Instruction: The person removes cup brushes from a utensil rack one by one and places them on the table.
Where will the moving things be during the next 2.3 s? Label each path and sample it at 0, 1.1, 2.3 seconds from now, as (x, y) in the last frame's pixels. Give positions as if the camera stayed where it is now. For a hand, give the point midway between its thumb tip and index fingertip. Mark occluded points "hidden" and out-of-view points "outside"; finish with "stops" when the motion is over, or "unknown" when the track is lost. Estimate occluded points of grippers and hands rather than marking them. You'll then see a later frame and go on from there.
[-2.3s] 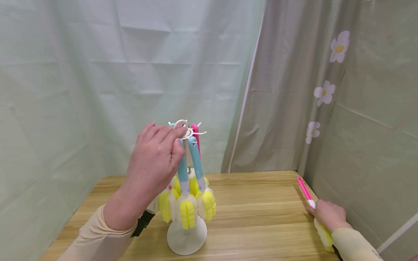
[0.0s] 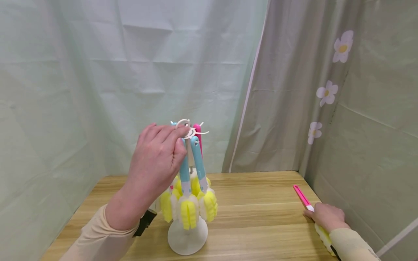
left hand: (177, 135) (181, 135) (184, 143)
right hand: (304, 216) (279, 191) (254, 188)

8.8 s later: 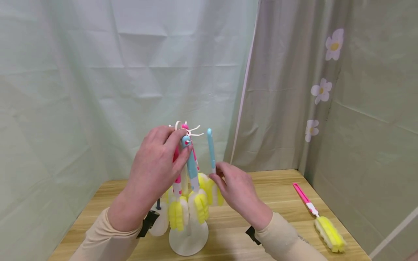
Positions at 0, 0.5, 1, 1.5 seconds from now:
blue-handled yellow sponge brush: (214, 170) (219, 170) (230, 171) (241, 173)
right hand: (204, 176) (209, 175) (221, 178) (231, 178)

